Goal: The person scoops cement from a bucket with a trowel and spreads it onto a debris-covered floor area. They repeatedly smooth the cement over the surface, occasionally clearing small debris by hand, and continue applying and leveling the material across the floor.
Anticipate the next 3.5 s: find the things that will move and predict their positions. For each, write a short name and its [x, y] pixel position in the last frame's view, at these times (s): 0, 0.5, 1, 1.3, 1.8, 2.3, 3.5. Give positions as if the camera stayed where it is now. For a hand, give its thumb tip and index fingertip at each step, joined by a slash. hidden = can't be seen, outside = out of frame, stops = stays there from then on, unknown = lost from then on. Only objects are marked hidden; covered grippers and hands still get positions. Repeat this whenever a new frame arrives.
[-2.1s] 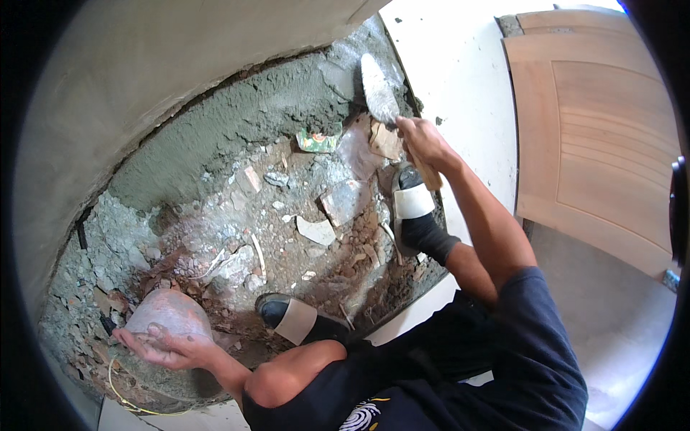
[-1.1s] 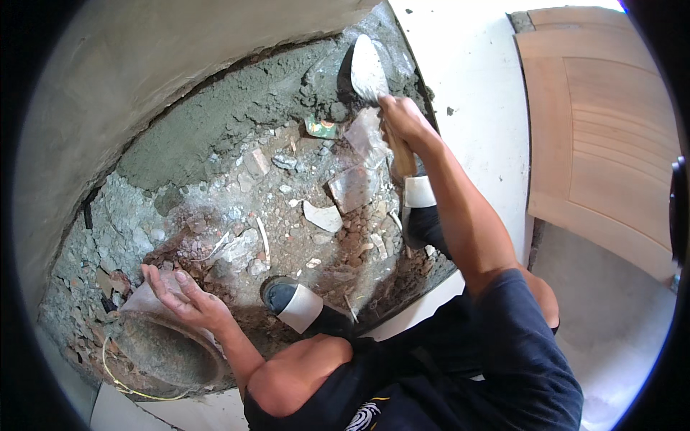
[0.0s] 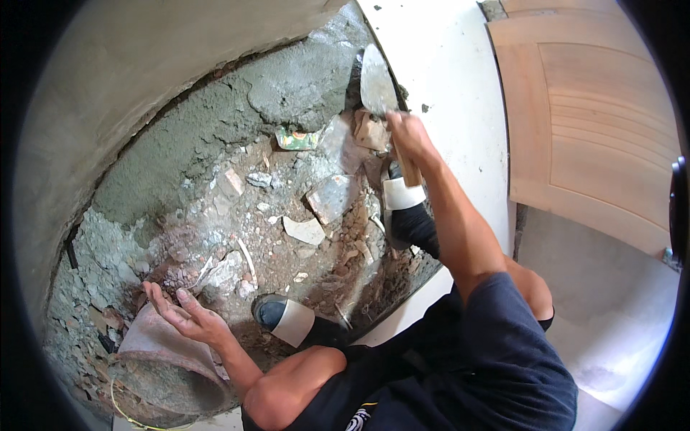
metal trowel with wooden handle: [381, 97] [338, 79] [280, 131] [362, 92] [243, 139] [156, 235] [230, 332]
cement bucket with yellow handle: [170, 361] [170, 361] [170, 361] [170, 361] [170, 361] [179, 349] [170, 341]
left hand: [175, 293]/[153, 286] [190, 294]/[166, 285] [198, 288]/[174, 277] [190, 301]/[165, 290] outside/[142, 427] [163, 408]/[166, 400] [153, 418]/[153, 408]
right hand: [390, 115]/[390, 133] [359, 90]/[363, 110] [300, 155]/[318, 164] [371, 113]/[380, 123] [253, 157]/[267, 168] [178, 246]/[204, 240] [296, 321]/[287, 297]

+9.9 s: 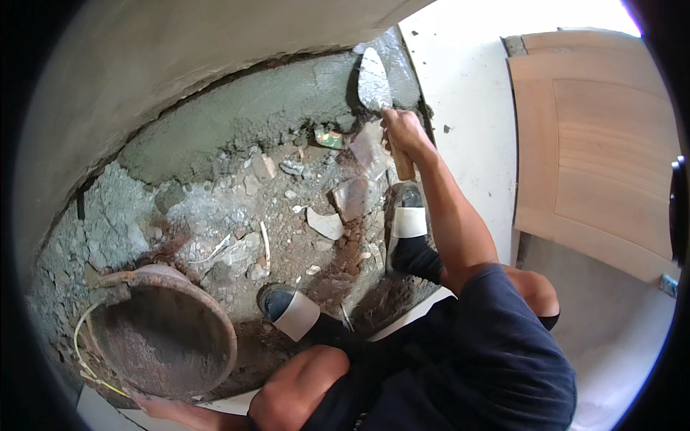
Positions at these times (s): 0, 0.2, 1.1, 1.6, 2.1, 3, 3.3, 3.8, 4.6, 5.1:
metal trowel with wooden handle: [376, 95] [326, 121] [175, 273] [165, 258] [223, 328] [183, 159] [169, 194] [203, 168] [158, 189] [158, 142]
cement bucket with yellow handle: hidden [161, 330] [163, 321] [156, 337] [179, 324] [178, 324] [179, 323] [179, 321] [185, 330] [190, 341]
right hand: [381, 113]/[380, 132] [339, 138]/[348, 158] [239, 297]/[221, 268] [211, 255]/[201, 236] [265, 330]/[255, 320] [210, 211]/[223, 205] [182, 214]/[204, 210] [230, 182]/[249, 165] [195, 171]/[200, 142] [189, 152]/[210, 126]

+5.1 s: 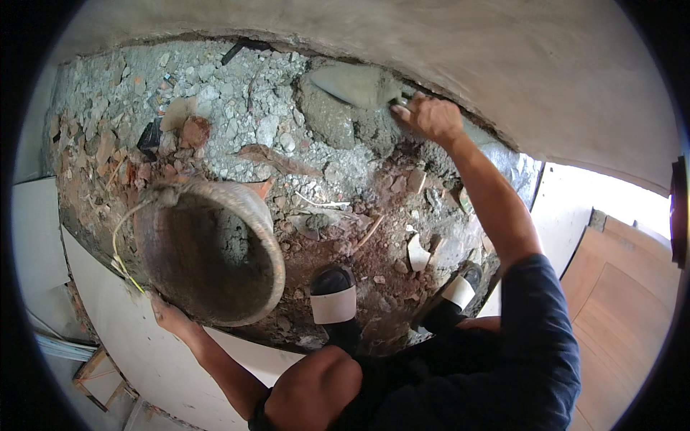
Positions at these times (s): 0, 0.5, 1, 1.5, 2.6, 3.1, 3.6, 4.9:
metal trowel with wooden handle: [361, 88] [310, 132] [355, 78] [338, 135] [361, 135] [389, 122] [413, 109] [395, 102]
cement bucket with yellow handle: [210, 251] [210, 255] [210, 253] [209, 254] [204, 247] stops
right hand: [383, 122]/[407, 119] [362, 144]/[377, 126] [374, 118]/[401, 124] [384, 127]/[407, 128] [368, 189]/[382, 188] [416, 173]/[433, 167] [437, 151]/[453, 150] [401, 157]/[417, 156]

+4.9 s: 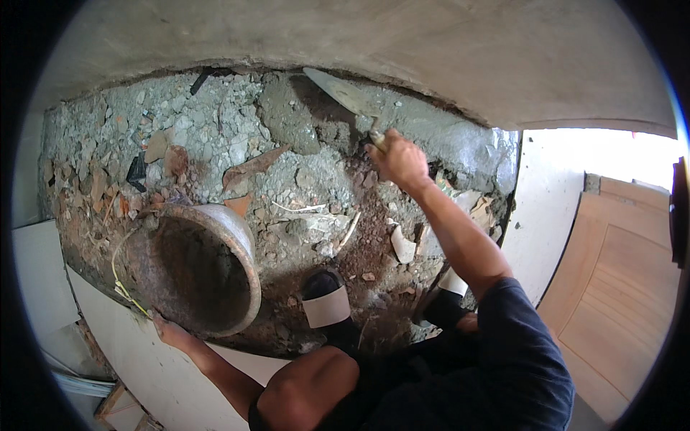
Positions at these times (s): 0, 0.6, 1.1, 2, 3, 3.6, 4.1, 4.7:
metal trowel with wooden handle: [354, 101] [340, 136] [423, 159] [277, 217] [480, 134] [485, 172] [342, 174] [288, 273]
cement bucket with yellow handle: [194, 268] [191, 265] [186, 259] [217, 252] [218, 241] [216, 241] [219, 238] [239, 231]
left hand: [155, 313]/[157, 306] [150, 309]/[157, 306] [147, 308]/[150, 308] [146, 298]/[146, 285] [133, 291]/[132, 276] [131, 287]/[130, 277] [138, 279]/[135, 265] [173, 258]/[165, 246]
right hand: [367, 152]/[385, 149] [331, 164]/[325, 178] [419, 183]/[420, 188] [339, 232]/[338, 211] [495, 176]/[498, 173] [489, 192]/[482, 203] [389, 217]/[401, 198] [349, 282]/[356, 270]

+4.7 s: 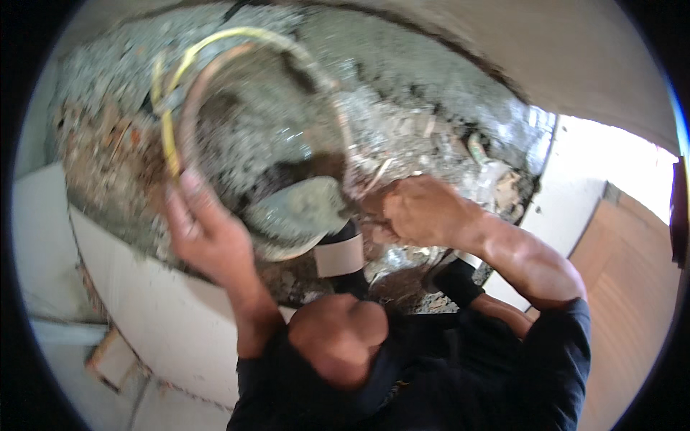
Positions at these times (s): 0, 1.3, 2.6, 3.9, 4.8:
metal trowel with wooden handle: [310, 208] [513, 138] [523, 148] [358, 224] [504, 130]
cement bucket with yellow handle: [266, 151] [242, 156] [227, 160] [264, 147] [224, 157]
left hand: [184, 174]/[177, 164] [128, 183]/[130, 169] [119, 188]/[120, 173] [163, 152]/[159, 144] [113, 184]/[114, 169]
right hand: [377, 226]/[385, 215] [513, 161]/[512, 173] [520, 169]/[519, 178] [415, 246]/[412, 224] [501, 148]/[489, 152]

